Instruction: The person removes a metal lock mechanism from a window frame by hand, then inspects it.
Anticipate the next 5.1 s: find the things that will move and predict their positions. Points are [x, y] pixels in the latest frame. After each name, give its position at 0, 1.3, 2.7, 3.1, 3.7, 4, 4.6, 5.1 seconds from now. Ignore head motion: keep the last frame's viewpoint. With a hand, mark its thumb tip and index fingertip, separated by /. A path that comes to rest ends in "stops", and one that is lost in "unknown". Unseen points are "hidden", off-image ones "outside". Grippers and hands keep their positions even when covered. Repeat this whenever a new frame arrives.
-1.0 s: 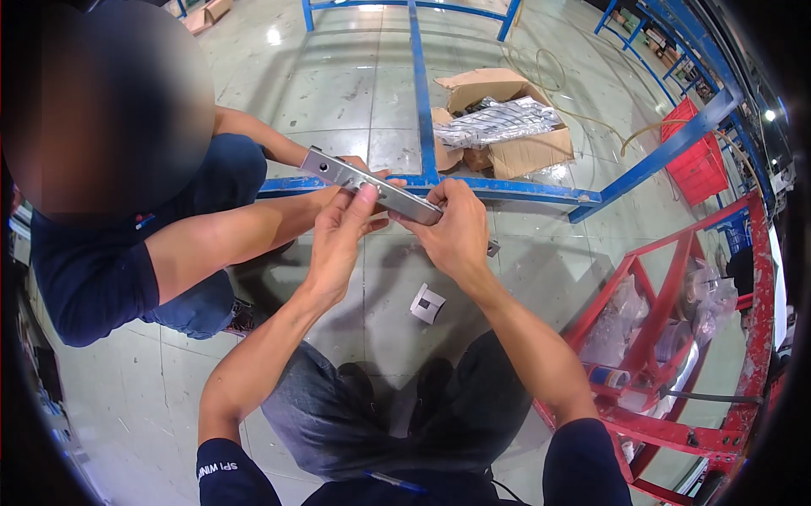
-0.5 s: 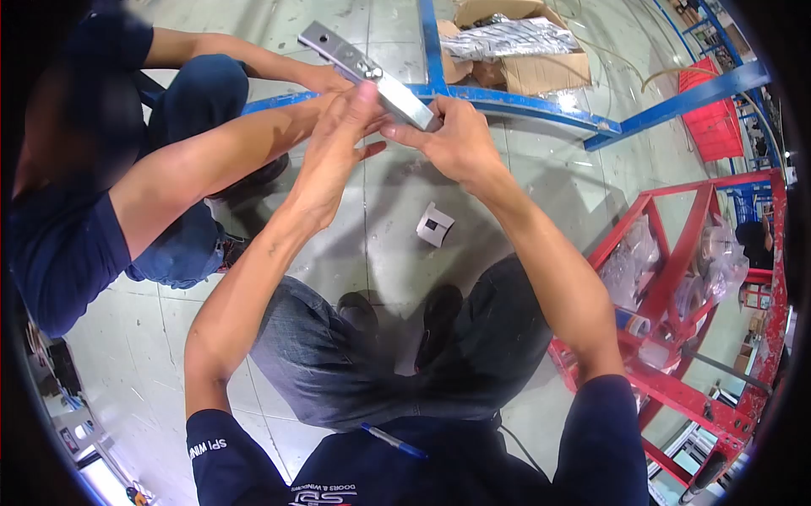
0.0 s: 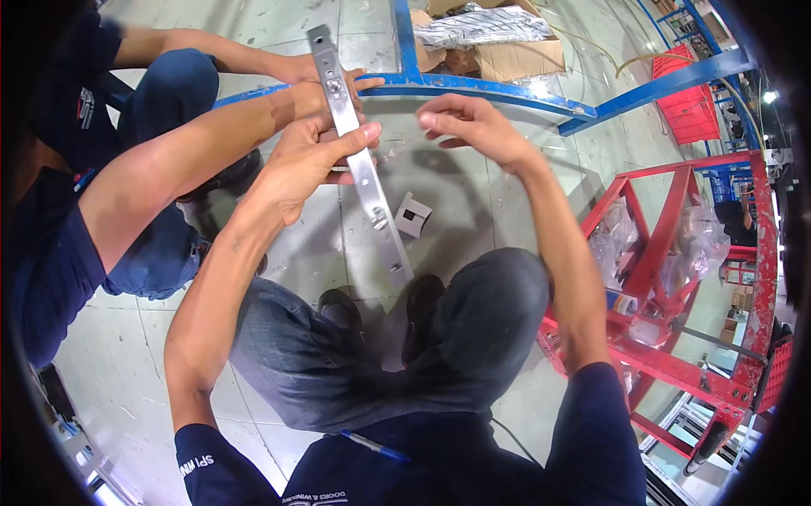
long silver metal lock mechanism: [359, 159] [359, 166] [475, 208] hidden hidden hidden hidden hidden
small white cardboard box: [412, 216] [412, 218] [548, 184] hidden [745, 418] [749, 396] hidden hidden
left hand: [378, 128]/[370, 137] [378, 184]/[366, 161] [503, 233]/[470, 199] unknown
right hand: [416, 149]/[417, 125] [410, 241]/[419, 206] [585, 200]/[612, 182] unknown

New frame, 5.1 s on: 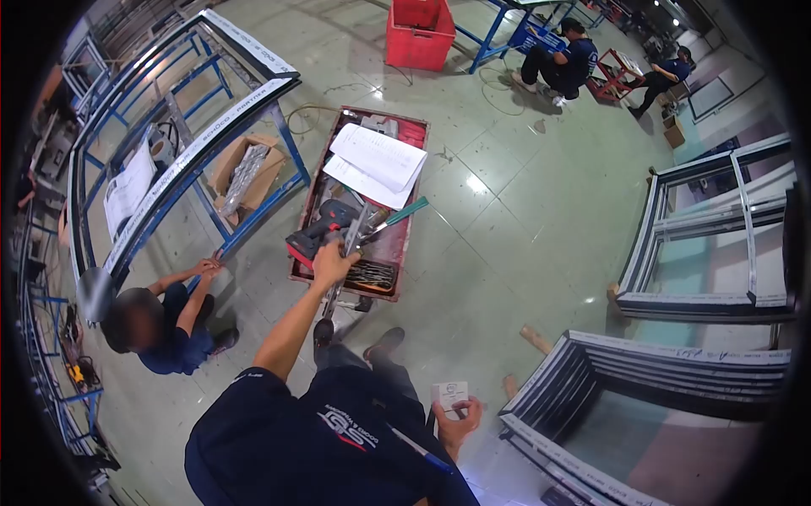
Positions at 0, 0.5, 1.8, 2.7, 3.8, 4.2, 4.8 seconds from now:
long silver metal lock mechanism: [343, 257] [368, 171] hidden hidden hidden hidden hidden
small white cardboard box: [451, 400] [539, 330] [663, 175] [676, 143] [687, 128] [703, 135] [711, 152]
left hand: [357, 256]/[343, 245] [374, 164]/[359, 166] [546, 147]/[538, 148] [634, 112]/[630, 113] [669, 102]/[667, 102] [659, 120]/[658, 119] [692, 126]/[689, 125]
right hand: [438, 404]/[458, 407] [529, 335]/[545, 335] [660, 174]/[666, 179] [674, 141]/[678, 146] [685, 128]/[689, 130] [701, 133]/[704, 135] [710, 151]/[712, 154]

